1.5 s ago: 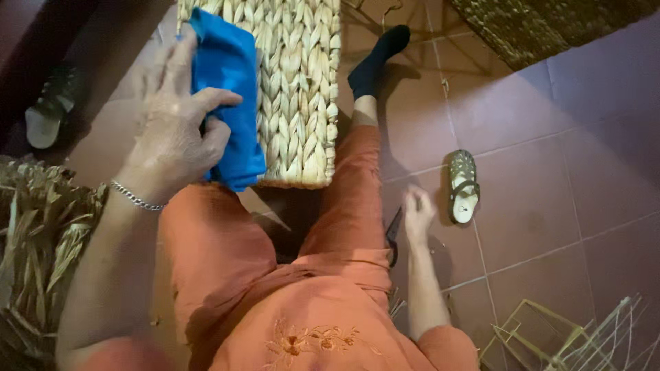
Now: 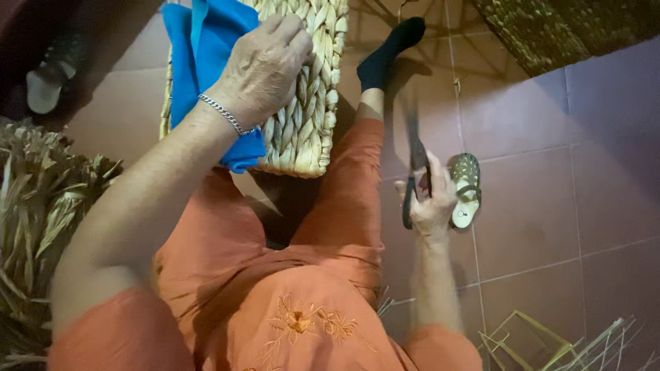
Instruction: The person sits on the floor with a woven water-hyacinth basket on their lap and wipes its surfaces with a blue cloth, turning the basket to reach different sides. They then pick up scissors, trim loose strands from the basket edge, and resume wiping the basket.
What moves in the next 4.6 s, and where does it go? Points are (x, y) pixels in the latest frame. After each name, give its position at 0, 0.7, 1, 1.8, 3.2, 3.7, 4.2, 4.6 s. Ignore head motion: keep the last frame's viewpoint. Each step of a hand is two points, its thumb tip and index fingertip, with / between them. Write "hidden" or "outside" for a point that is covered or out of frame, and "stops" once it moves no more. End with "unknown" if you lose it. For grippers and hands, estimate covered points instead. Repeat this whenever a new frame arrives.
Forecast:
woven water-hyacinth basket: (270, 77) (270, 72) (269, 71) (272, 85) (264, 33) (284, 40) (284, 37) (280, 65)
blue cloth: (211, 72) (211, 72) (211, 72) (228, 89) (245, 119) outside (239, 142) outside
black scissors: (416, 165) (366, 109) (365, 110) (395, 222) hidden (373, 229) stops
left hand: (301, 58)/(301, 52) (304, 56)/(306, 53) (302, 54)/(306, 53) (257, 140)/(244, 67) (197, 87)/(154, 42) (207, 78)/(185, 42) (208, 83)/(213, 64) (207, 126)/(208, 99)
right hand: (401, 181)/(427, 155) (374, 140)/(378, 89) (372, 141)/(374, 88) (390, 221)/(403, 215) (285, 134)/(243, 111) outside (265, 151)/(219, 143) outside

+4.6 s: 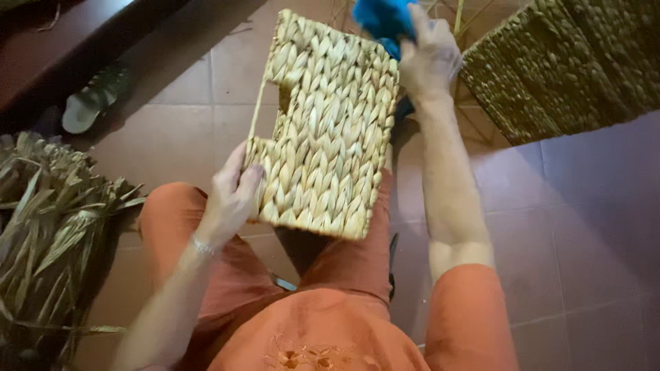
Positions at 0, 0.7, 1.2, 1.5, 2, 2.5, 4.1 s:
woven water-hyacinth basket: (325, 126) (295, 193) (304, 121) (293, 132) (298, 135) (305, 120) (288, 168)
blue cloth: (386, 19) (384, 79) (319, 184) (293, 196) (286, 120) (267, 220) (334, 125)
left hand: (256, 168)/(259, 146) (226, 111)/(238, 122) (221, 186)/(238, 184) (222, 188)/(230, 190) (238, 171)/(245, 179) (238, 168)/(242, 190) (234, 183)/(230, 173)
right hand: (402, 37)/(411, 4) (398, 103)/(399, 79) (332, 202)/(336, 174) (321, 209)/(307, 186) (301, 155)/(287, 125) (293, 229)/(271, 225) (359, 139)/(370, 122)

